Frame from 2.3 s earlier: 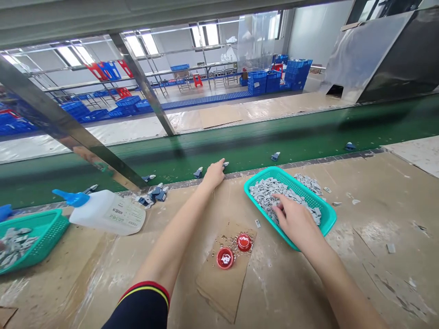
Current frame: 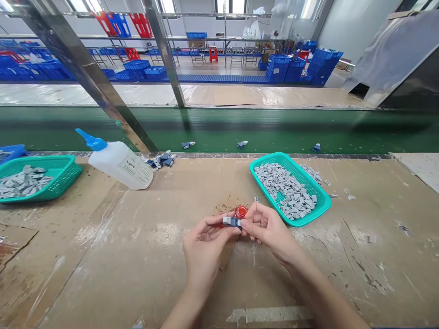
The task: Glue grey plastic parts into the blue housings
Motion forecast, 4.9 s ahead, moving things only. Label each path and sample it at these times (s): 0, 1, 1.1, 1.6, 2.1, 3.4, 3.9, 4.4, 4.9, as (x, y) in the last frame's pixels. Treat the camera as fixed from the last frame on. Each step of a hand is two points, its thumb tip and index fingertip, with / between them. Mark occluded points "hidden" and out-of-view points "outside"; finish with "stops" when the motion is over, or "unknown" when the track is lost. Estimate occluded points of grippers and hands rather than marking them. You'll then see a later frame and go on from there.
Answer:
blue housing with grey tip: (232, 221) (210, 136) (212, 132) hidden hidden (185, 136) stops
blue housing with grey tip: (242, 143) (242, 143) (242, 143) (229, 134) (227, 135) (237, 213) (248, 208) (212, 140) (189, 141)
blue housing with grey tip: (317, 147) (317, 147) (317, 147) (317, 147) (317, 147) (317, 147) (317, 147) (317, 147) (279, 143)
small grey plastic part: hidden hidden hidden (275, 178) (243, 209) (242, 218) (245, 216) hidden hidden
left hand: (239, 229)/(229, 221) (207, 143)/(212, 134) (210, 141)/(214, 131) (219, 142)/(215, 144) (220, 144)/(216, 144) (239, 220)/(233, 210) (248, 222)/(244, 207) (207, 148)/(210, 142) (227, 143)/(224, 141)
right hand: (239, 220)/(247, 223) (276, 197)/(271, 195) (277, 193)/(272, 194) (284, 178)/(278, 180) (243, 208)/(246, 212) (243, 217)/(260, 215) (248, 211)/(260, 209) (276, 192)/(271, 189) (277, 193)/(276, 195)

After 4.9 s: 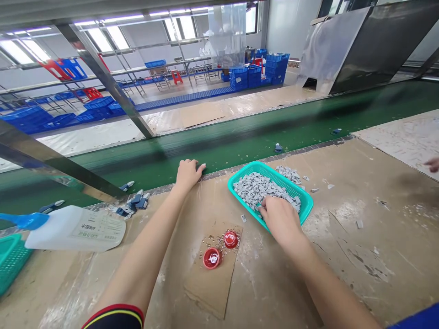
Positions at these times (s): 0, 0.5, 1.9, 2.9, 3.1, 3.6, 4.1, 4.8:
blue housing with grey tip: (153, 187) (103, 211) (103, 211) (103, 211) (103, 211) hidden hidden hidden
blue housing with grey tip: (207, 176) (199, 177) (134, 289) (186, 303) (193, 297) (180, 192) (157, 199) (108, 214)
blue housing with grey tip: (279, 147) (279, 147) (279, 147) (279, 147) (279, 147) (279, 147) (279, 147) (178, 204)
small grey plastic part: hidden hidden (233, 243) (227, 267) (229, 267) hidden hidden hidden
left hand: (203, 167)/(200, 166) (203, 176)/(203, 171) (184, 251)/(178, 246) (225, 273)/(217, 265) (229, 278)/(220, 263) (185, 193)/(187, 181) (204, 165)/(202, 161) (184, 205)/(181, 193)
right hand: (263, 208)/(264, 209) (271, 207)/(266, 207) (229, 243)/(237, 246) (224, 270)/(237, 263) (223, 271)/(237, 256) (265, 204)/(261, 201) (258, 202)/(257, 202) (233, 245)/(232, 233)

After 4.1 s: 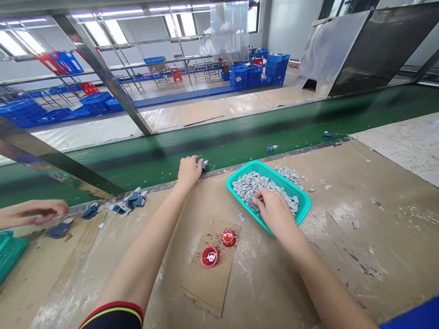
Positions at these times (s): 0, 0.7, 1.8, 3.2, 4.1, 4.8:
blue housing with grey tip: (157, 195) (104, 211) (104, 211) (104, 211) hidden hidden
blue housing with grey tip: (204, 164) (174, 205) (152, 299) (211, 262) (214, 267) (161, 165)
small grey plastic part: hidden (232, 238) (229, 244) (223, 260) hidden hidden
left hand: (203, 163)/(201, 159) (182, 203)/(180, 191) (178, 287)/(170, 279) (225, 272)/(218, 242) (223, 256)/(217, 240) (164, 172)/(167, 164)
right hand: (257, 200)/(255, 200) (231, 243)/(230, 232) (224, 245)/(233, 244) (221, 264)/(232, 260) (242, 239)/(244, 238) (247, 223)/(248, 222)

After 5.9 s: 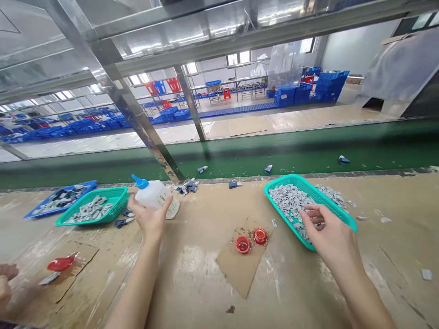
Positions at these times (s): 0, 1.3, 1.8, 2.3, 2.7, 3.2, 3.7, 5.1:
white glue bottle with blue nozzle: (155, 196) (223, 199) (204, 201) (160, 191) stops
blue housing with grey tip: (268, 169) (268, 169) (268, 169) (268, 169) (268, 169) (219, 167) (203, 208) (251, 239)
small grey plastic part: hidden hidden hidden (273, 224) (273, 213) (265, 225) (264, 231) (258, 243)
left hand: (172, 196)/(137, 192) (222, 203)/(239, 197) (209, 209)/(203, 192) (171, 197)/(130, 190) (221, 165)/(219, 161) (215, 171)/(217, 167) (210, 211)/(203, 201) (260, 255)/(252, 233)
right hand: (303, 214)/(304, 210) (315, 210)/(306, 210) (299, 210)/(297, 214) (274, 221)/(270, 222) (275, 209)/(271, 212) (265, 223)/(268, 228) (263, 230)/(268, 235) (256, 244)/(265, 244)

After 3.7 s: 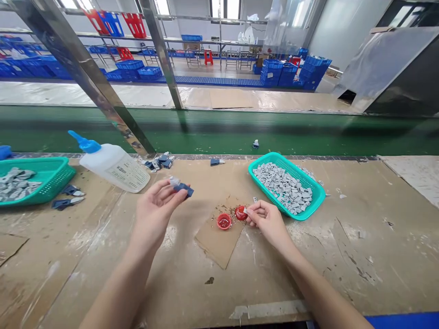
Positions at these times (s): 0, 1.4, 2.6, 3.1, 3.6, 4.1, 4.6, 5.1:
blue housing with grey tip: (181, 186) (240, 221) hidden hidden hidden (178, 171) stops
blue housing with grey tip: (256, 143) (256, 143) (256, 143) (211, 134) (197, 167) (167, 237) (184, 237) (201, 235)
small grey plastic part: (246, 210) (242, 224) hidden hidden hidden hidden hidden hidden
small grey plastic part: (255, 199) (255, 199) (255, 199) (255, 199) (248, 197) (241, 194) (251, 208) (246, 210)
left hand: (187, 191)/(178, 180) (243, 234)/(235, 213) (206, 143)/(205, 141) (204, 145)/(203, 135) (195, 181)/(189, 170) (180, 239)/(173, 230) (195, 239)/(186, 231) (211, 240)/(200, 234)
right hand: (245, 209)/(249, 213) (241, 224)/(248, 223) (261, 201)/(256, 199) (261, 199)/(257, 195) (242, 196)/(241, 197) (243, 191)/(240, 196) (254, 205)/(251, 207) (247, 209)/(249, 210)

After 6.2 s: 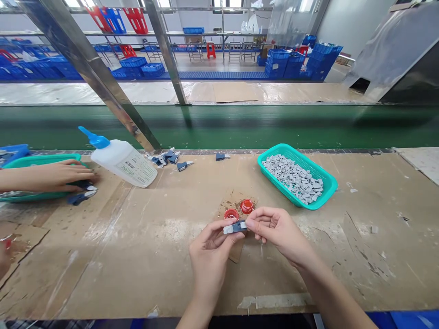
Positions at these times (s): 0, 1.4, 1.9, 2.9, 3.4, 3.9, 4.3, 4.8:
blue housing with grey tip: (222, 156) (222, 156) (222, 154) (214, 186) (213, 186) (215, 187) (218, 188) (235, 205)
blue housing with grey tip: (235, 228) (218, 126) (182, 133) (182, 133) (182, 133) (182, 133) (182, 133) hidden
small grey plastic part: hidden hidden hidden (274, 186) (268, 194) (252, 203) (253, 202) (244, 206)
left hand: (240, 230)/(234, 223) (201, 146)/(209, 129) (220, 149)/(219, 144) (215, 186)/(215, 182) (214, 187)/(214, 183) (216, 187)/(215, 183) (221, 192)/(219, 187) (238, 210)/(235, 200)
right hand: (246, 222)/(247, 224) (286, 182)/(284, 180) (275, 175)/(273, 173) (277, 182)/(268, 185) (268, 191)/(261, 191) (251, 201)/(253, 206) (253, 201)/(256, 206) (245, 204)/(248, 210)

